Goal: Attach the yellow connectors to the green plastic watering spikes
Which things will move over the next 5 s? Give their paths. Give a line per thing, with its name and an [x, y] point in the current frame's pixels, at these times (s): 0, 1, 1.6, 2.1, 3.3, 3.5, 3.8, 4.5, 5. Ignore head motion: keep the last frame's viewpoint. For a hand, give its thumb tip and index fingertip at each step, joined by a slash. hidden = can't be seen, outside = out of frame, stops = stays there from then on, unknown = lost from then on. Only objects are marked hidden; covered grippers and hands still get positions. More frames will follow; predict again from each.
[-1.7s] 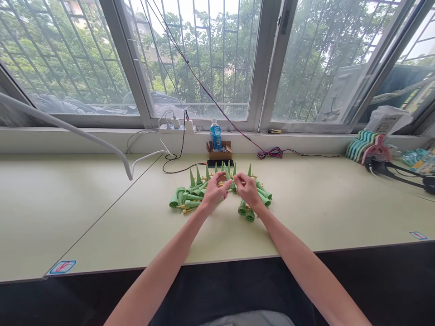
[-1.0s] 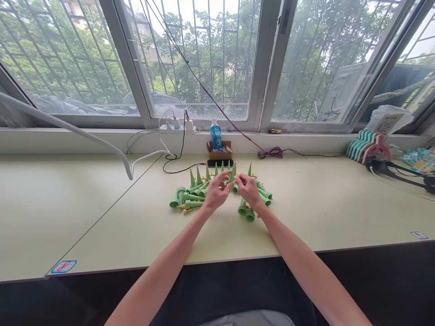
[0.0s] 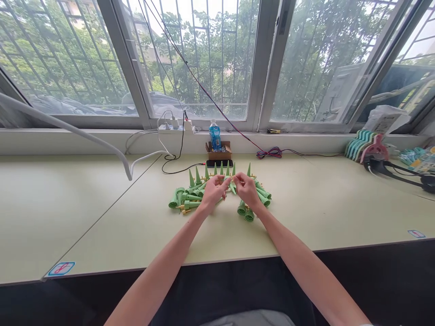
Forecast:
left hand: [233, 179]/[228, 179] [227, 173]/[225, 178] [223, 171]/[229, 193] [226, 173]/[233, 193] [234, 184]/[234, 176] [233, 184]/[235, 178] [231, 184]/[230, 176] [230, 175]/[228, 183] [237, 183]/[230, 179]

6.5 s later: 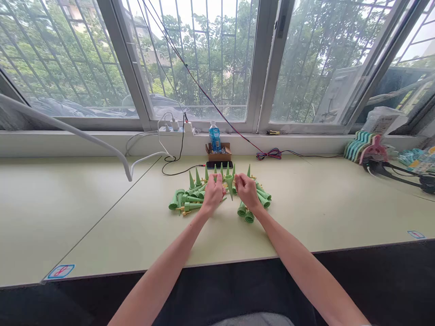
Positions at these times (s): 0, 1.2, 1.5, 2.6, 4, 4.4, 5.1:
left hand: [222, 174]/[223, 179] [232, 179]/[227, 179] [233, 182]/[228, 176] [234, 188]/[233, 176] [232, 178]/[230, 184] [236, 183]/[229, 182] [235, 184]/[231, 178]

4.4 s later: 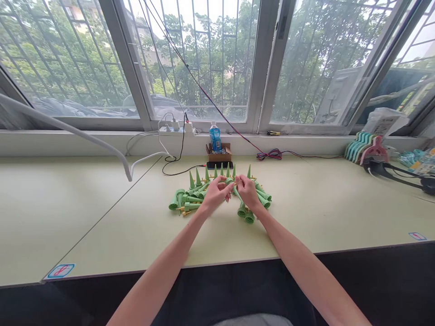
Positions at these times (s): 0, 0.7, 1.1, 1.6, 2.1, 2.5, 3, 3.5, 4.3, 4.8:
left hand: [236, 184]/[230, 182] [236, 185]/[232, 178] [226, 176]/[228, 183] [228, 177]/[230, 182] [233, 179]/[230, 181] [236, 184]/[232, 178] [237, 190]/[234, 177] [237, 188]/[235, 173] [230, 177]/[229, 185] [232, 179]/[229, 185]

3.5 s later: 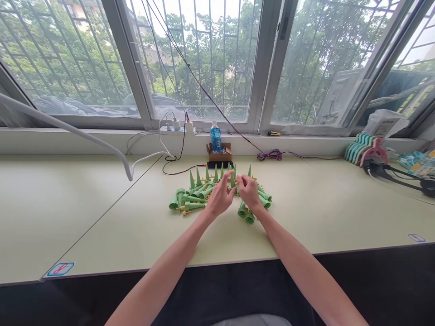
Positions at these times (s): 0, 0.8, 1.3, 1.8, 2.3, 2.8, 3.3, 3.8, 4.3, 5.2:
left hand: [237, 188]/[235, 173] [231, 177]/[230, 185] [233, 179]/[230, 185] [238, 187]/[230, 183] [235, 189]/[234, 182] [235, 179]/[230, 176] [228, 177]/[229, 183] [232, 179]/[230, 184] [236, 185]/[233, 179] [228, 175]/[226, 180]

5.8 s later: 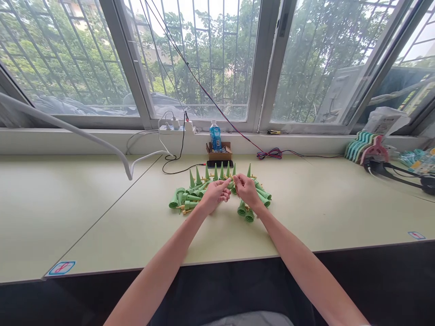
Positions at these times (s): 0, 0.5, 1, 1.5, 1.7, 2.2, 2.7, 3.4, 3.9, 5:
left hand: [232, 178]/[230, 185] [237, 186]/[229, 182] [236, 187]/[232, 185] [225, 172]/[226, 180] [229, 175]/[229, 182] [233, 178]/[230, 181] [235, 183]/[233, 179] [235, 188]/[233, 172] [229, 176]/[228, 184] [238, 188]/[230, 184]

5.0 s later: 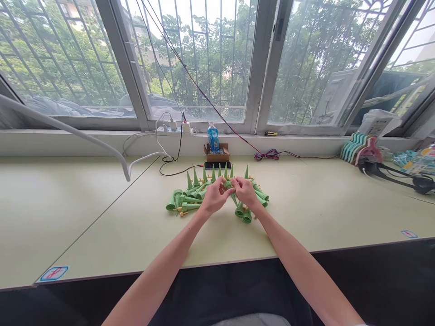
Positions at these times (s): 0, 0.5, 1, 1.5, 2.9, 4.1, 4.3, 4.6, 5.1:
left hand: [236, 190]/[228, 186] [235, 188]/[231, 183] [231, 188]/[231, 187] [228, 177]/[226, 180] [234, 186]/[233, 192] [234, 190]/[237, 187] [235, 190]/[236, 190] [236, 189]/[230, 196] [235, 186]/[231, 194]

